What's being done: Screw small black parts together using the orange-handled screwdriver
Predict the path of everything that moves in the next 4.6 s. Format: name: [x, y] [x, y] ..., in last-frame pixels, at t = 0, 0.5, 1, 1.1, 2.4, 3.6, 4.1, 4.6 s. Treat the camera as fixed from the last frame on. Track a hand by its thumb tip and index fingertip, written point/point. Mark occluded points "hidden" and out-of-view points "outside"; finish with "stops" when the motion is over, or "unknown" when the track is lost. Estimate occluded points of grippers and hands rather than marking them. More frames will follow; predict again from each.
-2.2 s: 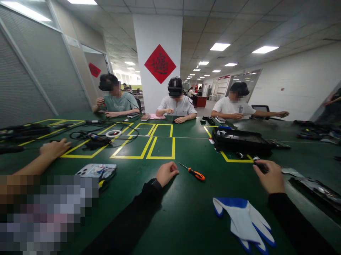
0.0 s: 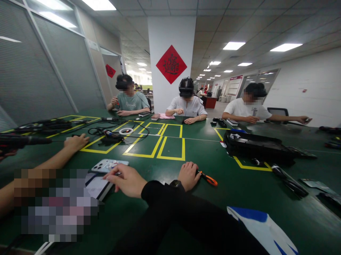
black plastic housing part: [296, 188] [296, 188] hidden hidden hidden [204, 169] [193, 169] [170, 160]
left hand: [201, 173]/[199, 170] [192, 166]/[189, 162] [192, 166]/[190, 163] [192, 167]/[190, 163] [192, 167]/[189, 163] [202, 167]/[205, 163] [188, 160]/[194, 165] [170, 153]/[173, 156]
right hand: [104, 183]/[107, 182] [259, 169]/[256, 168] [289, 179]/[288, 178] [291, 180]/[290, 178] [290, 185]/[288, 183] [202, 170]/[200, 166] [191, 176]/[187, 164] [243, 158]/[243, 155]

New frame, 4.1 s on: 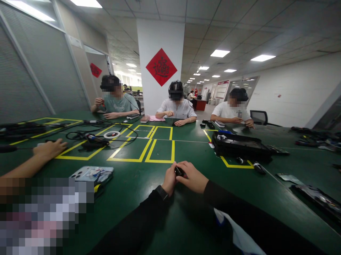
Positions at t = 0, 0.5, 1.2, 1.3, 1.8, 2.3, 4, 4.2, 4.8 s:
black plastic housing part: [180, 171] [158, 164] [159, 163] [158, 163] stops
black cylindrical part with white ring: [259, 169] [259, 169] [256, 167] [246, 165] [183, 179] [176, 183] stops
left hand: [176, 162]/[182, 167] [158, 156]/[161, 159] [158, 156]/[158, 156] [158, 156]/[157, 156] [154, 156]/[156, 157] [172, 166]/[175, 159] [182, 175]/[186, 172] stops
right hand: [179, 178]/[175, 167] [228, 158]/[228, 155] [252, 168]/[257, 165] [243, 167]/[246, 162] [187, 184]/[181, 175] [180, 189]/[174, 178] unknown

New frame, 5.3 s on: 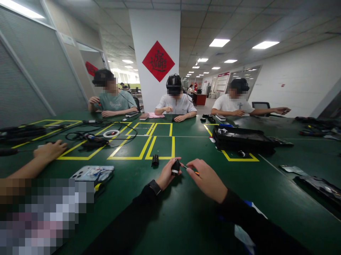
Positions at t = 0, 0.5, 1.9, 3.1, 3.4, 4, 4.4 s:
right hand: [188, 174]/[185, 171] [193, 171]/[192, 170] [193, 170]/[190, 171] [193, 171]/[191, 171] [194, 169]/[190, 169] [193, 171]/[191, 172] [193, 174]/[192, 171]

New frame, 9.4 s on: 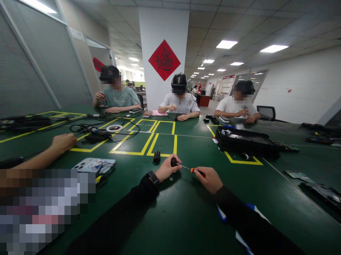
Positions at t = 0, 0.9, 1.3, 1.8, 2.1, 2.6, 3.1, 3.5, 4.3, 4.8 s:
left hand: [182, 167]/[179, 162] [181, 167]/[179, 162] [181, 166]/[178, 162] [181, 167]/[179, 162] [181, 167]/[179, 162] [179, 162]/[178, 160] [179, 160]/[177, 160] [179, 162]/[179, 160] stops

